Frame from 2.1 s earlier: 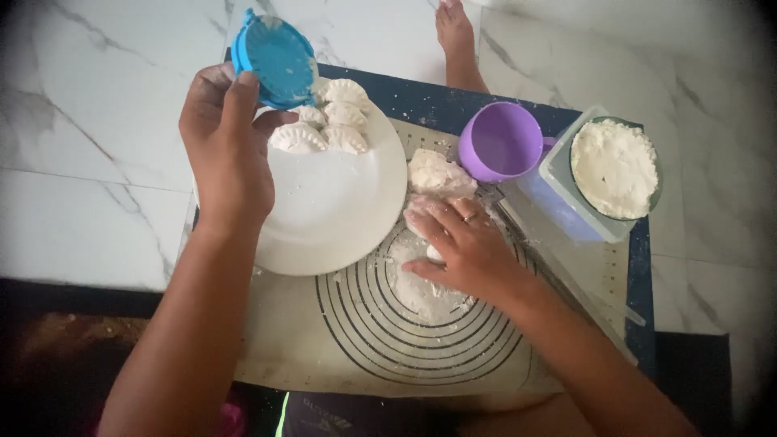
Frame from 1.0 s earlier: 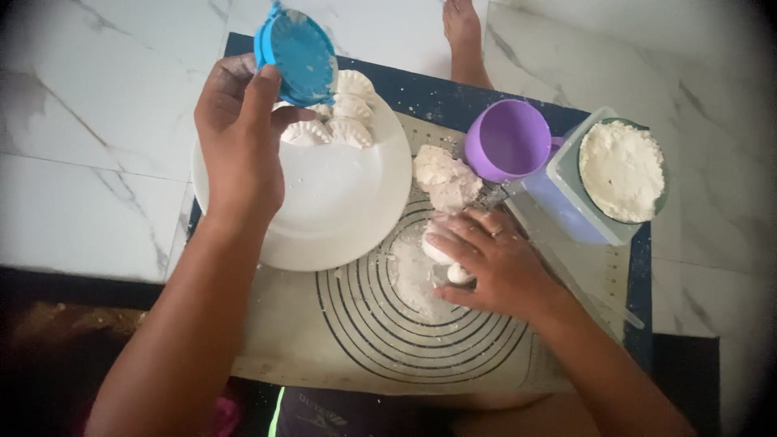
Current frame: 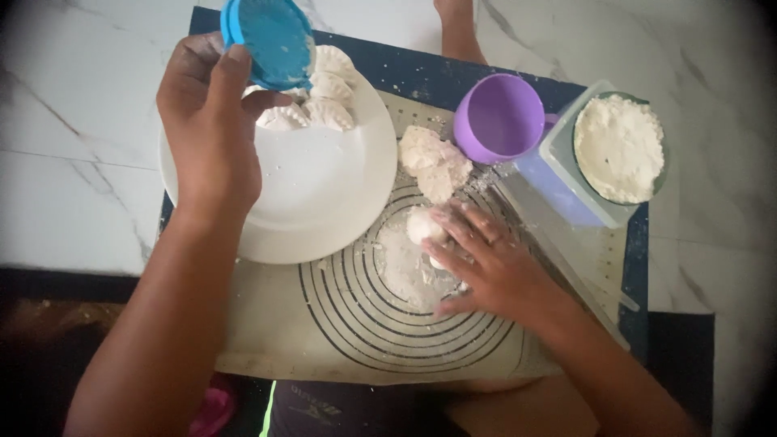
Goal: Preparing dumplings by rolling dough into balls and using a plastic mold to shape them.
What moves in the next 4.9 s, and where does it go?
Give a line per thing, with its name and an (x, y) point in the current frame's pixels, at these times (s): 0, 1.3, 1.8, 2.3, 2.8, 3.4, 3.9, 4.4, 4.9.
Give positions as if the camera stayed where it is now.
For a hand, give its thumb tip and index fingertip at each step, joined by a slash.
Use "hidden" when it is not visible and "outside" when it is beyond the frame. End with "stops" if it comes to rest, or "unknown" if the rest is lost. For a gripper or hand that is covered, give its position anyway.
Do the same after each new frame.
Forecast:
left hand: (237, 61)/(242, 46) (246, 62)/(246, 49) (247, 65)/(250, 51) (247, 64)/(251, 49) (247, 64)/(254, 49) (247, 64)/(252, 54) (252, 66)/(261, 57) stops
right hand: (434, 311)/(425, 239) (454, 297)/(477, 235) (449, 278)/(478, 226) (437, 278)/(474, 219) (431, 267)/(463, 217) (413, 263)/(442, 210) (446, 260)/(454, 240) (449, 259)/(431, 239) (369, 286)/(348, 267)

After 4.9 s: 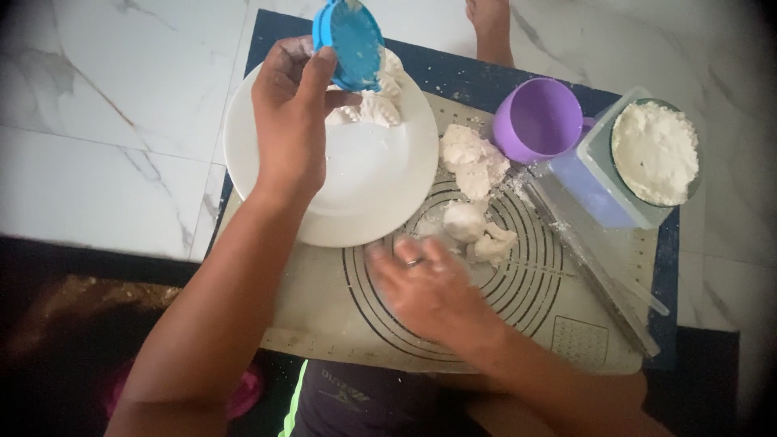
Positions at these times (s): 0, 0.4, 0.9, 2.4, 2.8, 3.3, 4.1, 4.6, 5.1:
small white dough ball: (464, 221) (464, 221) (458, 224) (533, 225) (503, 225) (462, 226) hidden hidden (491, 225)
right hand: (401, 275)/(382, 256) (459, 264)/(447, 243) (434, 243)/(436, 213) (554, 198)/(521, 203) (480, 242)/(493, 206) (440, 233)/(441, 197) (443, 216)/(457, 226) (451, 207)/(460, 222) (497, 249)/(502, 201)

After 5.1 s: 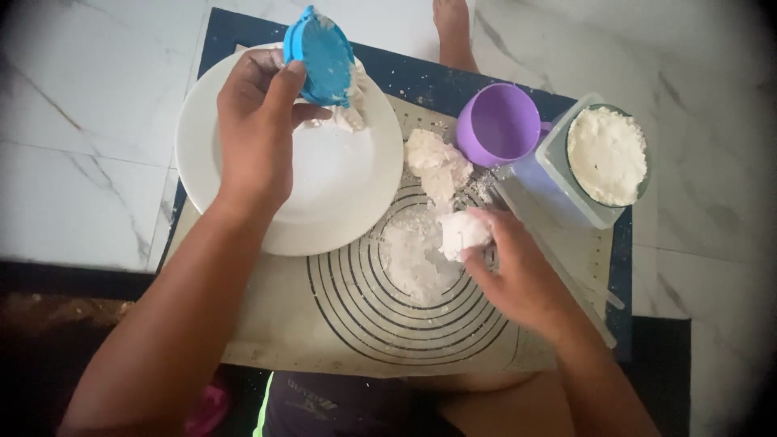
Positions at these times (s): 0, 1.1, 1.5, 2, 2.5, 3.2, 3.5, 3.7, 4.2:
small white dough ball: (463, 233) (437, 238) (428, 239) (455, 243) (446, 235) (444, 245) stops
right hand: (468, 257)/(473, 209) (412, 228)/(411, 233) (412, 222)/(418, 228) (433, 265)/(445, 225) (425, 245)/(462, 194) (417, 257)/(455, 205) (413, 255)/(443, 206) (413, 255)/(440, 202) (418, 248)/(446, 218)

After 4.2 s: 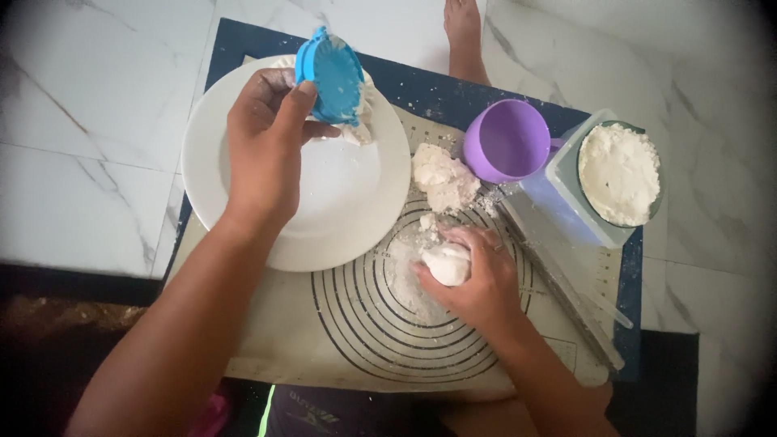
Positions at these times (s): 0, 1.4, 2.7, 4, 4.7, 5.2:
small white dough ball: (447, 263) (445, 271) (463, 239) (449, 232) (492, 225) (458, 232)
right hand: (420, 261)/(449, 232) (425, 250)/(423, 252) (455, 220)/(461, 220) (440, 233)/(455, 219) (484, 252)/(508, 202) (435, 250)/(460, 206)

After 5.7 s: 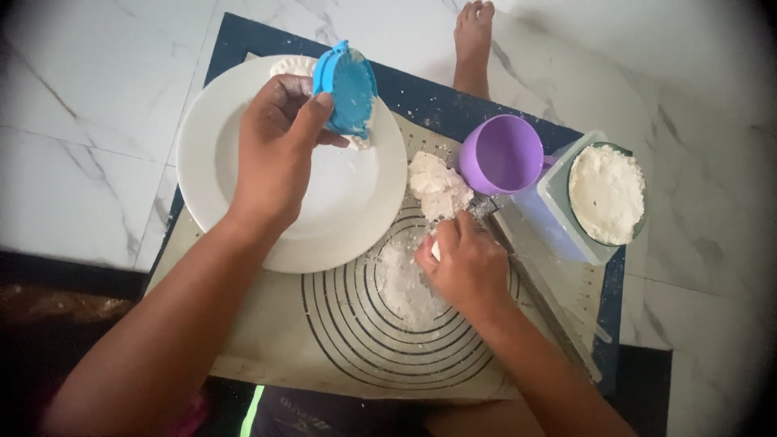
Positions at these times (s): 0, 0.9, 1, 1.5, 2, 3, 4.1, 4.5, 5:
blue plastic dumpling mold: (345, 90) (343, 86) (346, 86) (472, 241) (419, 307) (402, 294) stops
small white dough ball: (439, 249) (425, 242) (466, 235) (468, 283) (468, 270) stops
small blue table with pastry mat: (406, 234) (406, 234) (406, 234) (406, 234) (406, 234) (413, 221) stops
left hand: (325, 100)/(330, 93) (322, 96)/(327, 84) (325, 93)/(327, 85) (437, 212)/(441, 217) (393, 290)/(394, 274) (237, 50)/(258, 45) (241, 33)/(243, 33) (237, 31)/(242, 32) (235, 26)/(240, 17)
right hand: (435, 233)/(447, 237) (425, 240)/(434, 226) (476, 226)/(466, 215) (470, 310)/(471, 288) (585, 315)/(591, 303) (615, 212)/(623, 196) (618, 212)/(619, 196) (622, 206)/(623, 197) (623, 197)/(622, 198)

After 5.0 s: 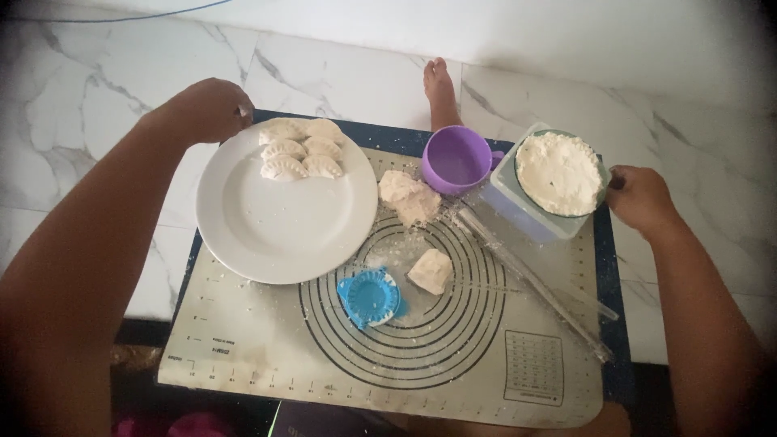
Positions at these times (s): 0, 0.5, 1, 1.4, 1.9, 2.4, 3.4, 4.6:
blue plastic dumpling mold: (370, 297) (370, 297) (370, 297) (370, 297) (380, 300) (379, 305) (399, 224) (386, 245)
small blue table with pastry mat: (408, 248) (408, 253) (408, 251) (398, 265) stops
translucent plastic spatula: (566, 282) (566, 282) (566, 282) (566, 282) (565, 279) (564, 277) (479, 258) (446, 273)
left hand: (239, 123)/(244, 117) (231, 120)/(239, 122) (233, 117)/(239, 119) (227, 92)/(223, 74) (367, 306)/(340, 291) (362, 302)/(353, 286) (384, 218)/(390, 214) (390, 261)/(386, 229)
right hand: (606, 196)/(608, 197) (611, 185)/(613, 184) (612, 183)/(613, 180) (651, 199)/(656, 198) (563, 265)/(574, 244) (560, 277)/(567, 266) (444, 251)/(460, 216) (426, 260)/(425, 233)

